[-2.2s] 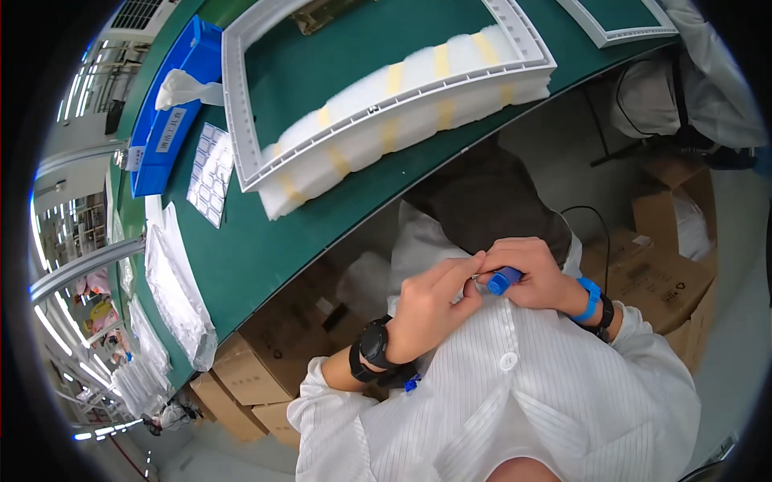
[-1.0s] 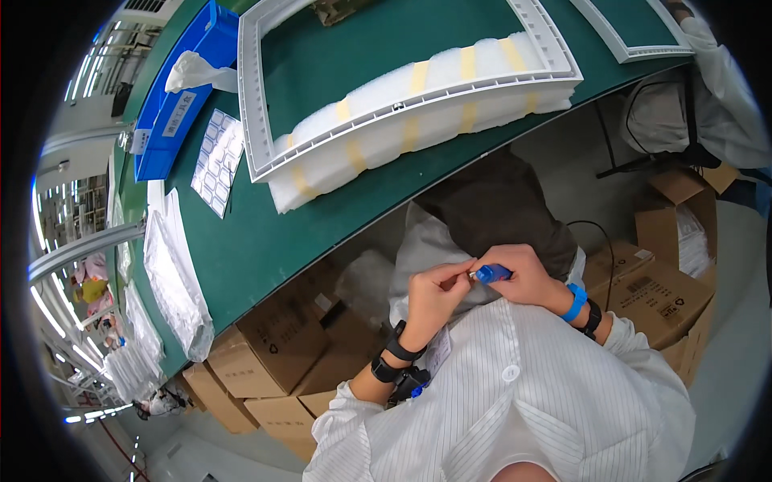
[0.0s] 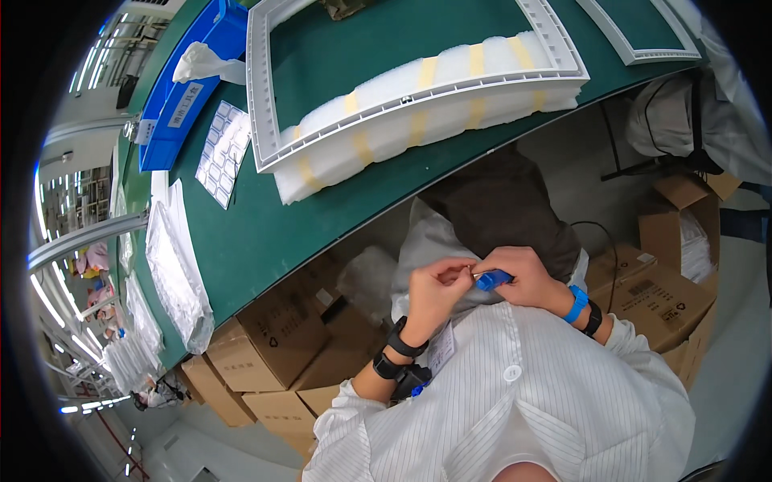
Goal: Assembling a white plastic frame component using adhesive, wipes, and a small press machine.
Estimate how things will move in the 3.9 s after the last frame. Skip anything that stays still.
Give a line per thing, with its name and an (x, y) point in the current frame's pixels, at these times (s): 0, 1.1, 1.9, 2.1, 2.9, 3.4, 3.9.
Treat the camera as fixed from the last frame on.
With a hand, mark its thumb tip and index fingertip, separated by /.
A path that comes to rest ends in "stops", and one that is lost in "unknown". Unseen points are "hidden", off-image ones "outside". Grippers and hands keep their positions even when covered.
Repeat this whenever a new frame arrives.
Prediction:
blue pen-shaped tester: (493, 280) (521, 247) (517, 246) (527, 240) outside (698, 40) (609, 299)
small silver disc magnet: (470, 271) hidden outside hidden hidden hidden hidden
left hand: (466, 272)/(469, 262) outside outside outside outside (287, 217)/(303, 193) (437, 226)/(453, 227)
right hand: (490, 280)/(480, 273) (498, 260)/(495, 254) (492, 260)/(491, 252) (502, 253)/(500, 247) outside (680, 24)/(667, 15) (611, 288)/(605, 289)

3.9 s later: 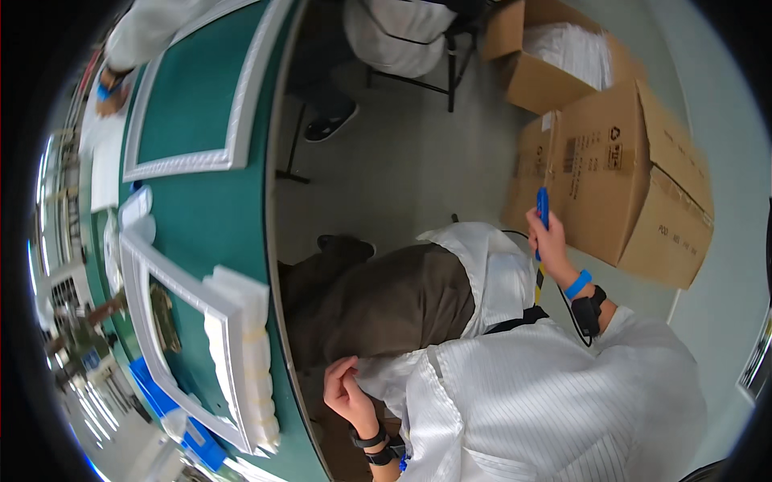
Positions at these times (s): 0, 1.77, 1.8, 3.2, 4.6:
blue pen-shaped tester: (543, 219) (478, 94) (474, 93) (186, 150) (175, 184)
left hand: (346, 373)/(354, 362) (459, 246)/(459, 247) (456, 245)/(456, 246) (224, 439)/(238, 433) (217, 411)/(225, 412)
right hand: (532, 212)/(530, 215) (474, 62)/(469, 70) (468, 64)/(463, 72) (186, 153)/(192, 153) (177, 195)/(188, 177)

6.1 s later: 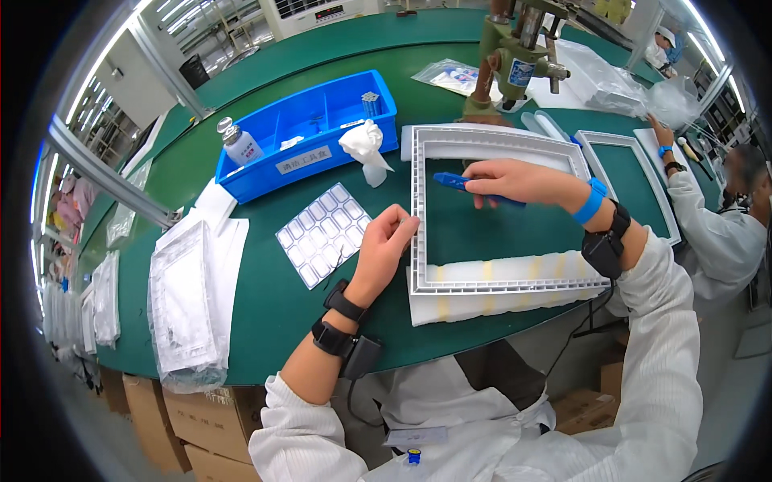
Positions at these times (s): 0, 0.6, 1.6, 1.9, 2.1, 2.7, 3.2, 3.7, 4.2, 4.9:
blue pen-shaped tester: (473, 187) (464, 202) (523, 232) (514, 229) (521, 238) (537, 245) stops
long silver rod of stacked magnets: hidden hidden hidden hidden hidden hidden (357, 95) (343, 55) (353, 78) (337, 81)
small silver disc magnet: hidden hidden hidden hidden (388, 201) (347, 74) hidden hidden hidden hidden
left hand: (417, 220)/(408, 235) (416, 220)/(414, 233) (411, 220)/(407, 234) (395, 217)/(402, 228) (383, 204)/(395, 204) (352, 79)/(347, 76) (360, 89)/(354, 86) (344, 41)/(341, 38) (354, 65)/(352, 63) (334, 59)/(332, 58)
right hand: (470, 184)/(468, 193) (471, 202)/(472, 207) (535, 247)/(519, 235) (525, 235)/(511, 221) (535, 245)/(520, 229) (590, 256)/(584, 249) (583, 258)/(577, 252) (586, 223)/(579, 213) (564, 238)/(553, 230) (433, 132)/(423, 128)

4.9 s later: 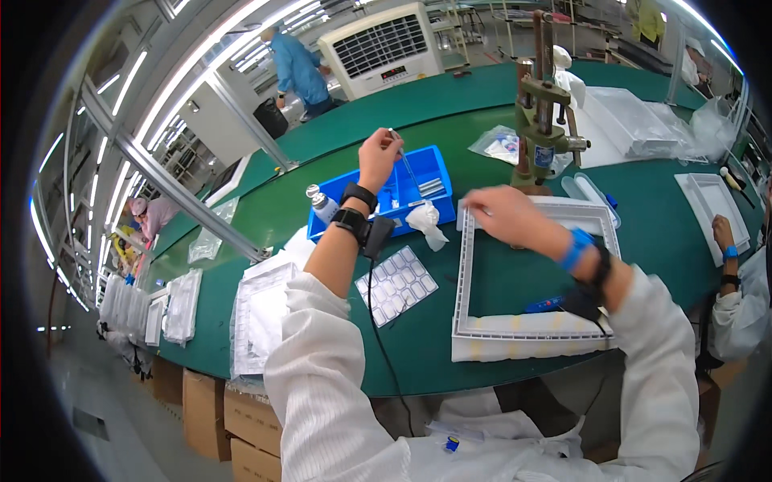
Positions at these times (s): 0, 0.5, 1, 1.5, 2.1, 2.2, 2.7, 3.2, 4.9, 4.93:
long silver rod of stacked magnets: (404, 160) (405, 165) (400, 144) (410, 134) (424, 114) (414, 109) (427, 97) (419, 99) (581, 272) (578, 283)
short silver rod of stacked magnets: hidden hidden hidden hidden hidden hidden (441, 173) (440, 175) (495, 326) (494, 344)
left hand: (400, 141)/(398, 139) (396, 145)/(395, 143) (388, 121)/(388, 117) (398, 148)/(394, 134) (448, 190)/(443, 188) (446, 191)/(442, 189) (444, 189)/(444, 184) (444, 185)/(441, 182) (436, 221)/(437, 186) (453, 263)/(458, 219)
right hand: (478, 210)/(471, 206) (430, 198)/(431, 191) (419, 189)/(421, 183) (417, 179)/(421, 177) (418, 147)/(426, 152) (413, 134)/(422, 141) (416, 118)/(425, 128) (412, 122)/(422, 130) (478, 269)/(483, 287) (473, 295)/(481, 310)

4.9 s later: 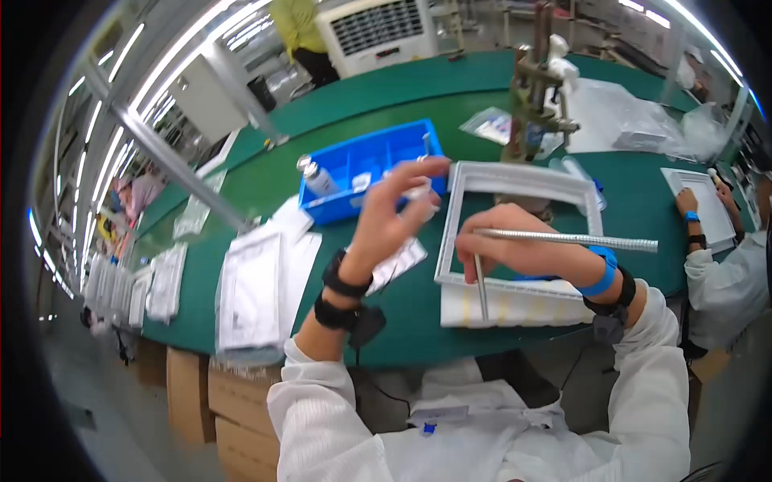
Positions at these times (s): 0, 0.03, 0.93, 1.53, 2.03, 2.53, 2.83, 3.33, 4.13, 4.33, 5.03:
white rectangular plastic frame: (522, 224) (522, 224) (522, 224) (522, 224) (523, 232) (521, 240) (526, 240) (523, 249) stops
long silver rod of stacked magnets: (564, 239) (561, 251) (318, 236) (327, 308) (352, 280) stops
short silver rod of stacked magnets: (481, 287) (481, 305) hidden hidden hidden hidden hidden hidden hidden hidden hidden
left hand: (424, 183)/(425, 150) (440, 222)/(446, 180) (316, 256)/(322, 247) (380, 257)/(382, 241) (477, 313)/(493, 287) (489, 309)/(503, 287) (496, 319)/(506, 291) (456, 323)/(468, 305) (433, 343)/(449, 343) (435, 344)/(450, 345) (437, 348)/(453, 346)
right hand: (465, 229)/(469, 249) (460, 254)/(467, 271) (513, 323)/(506, 317) (551, 277)/(542, 267) (597, 267)/(605, 240) (607, 261)/(607, 241) (621, 283)/(617, 258) (588, 372)/(582, 373) (538, 437)/(537, 433) (536, 426)/(534, 423) (547, 478)/(548, 477)

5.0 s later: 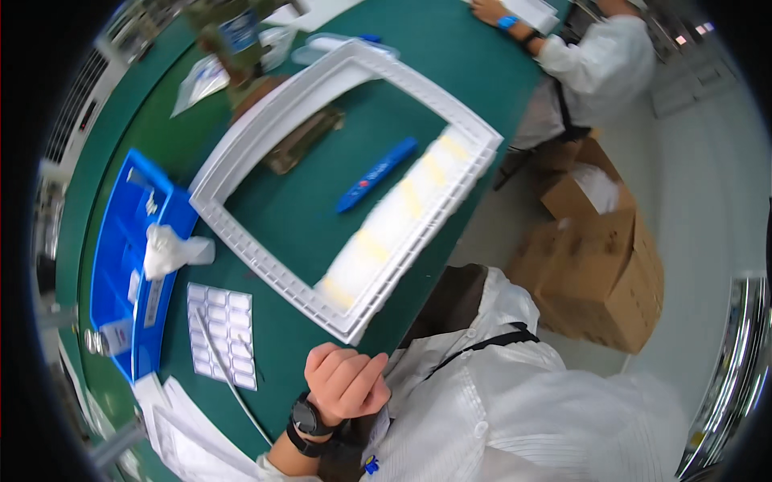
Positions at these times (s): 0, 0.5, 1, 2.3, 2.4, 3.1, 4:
small flat black piece: hidden (251, 272) (253, 279) (256, 108) (249, 116) (238, 104) (278, 101)
left hand: (367, 369)/(379, 355) (285, 343)/(290, 325) (260, 282)/(253, 269) (251, 110)/(242, 103) (248, 110)/(240, 104) (237, 112)/(234, 105) (271, 111)/(265, 108)
right hand: (550, 311)/(549, 309) (468, 24)/(469, 23) (569, 246)/(571, 253) unknown

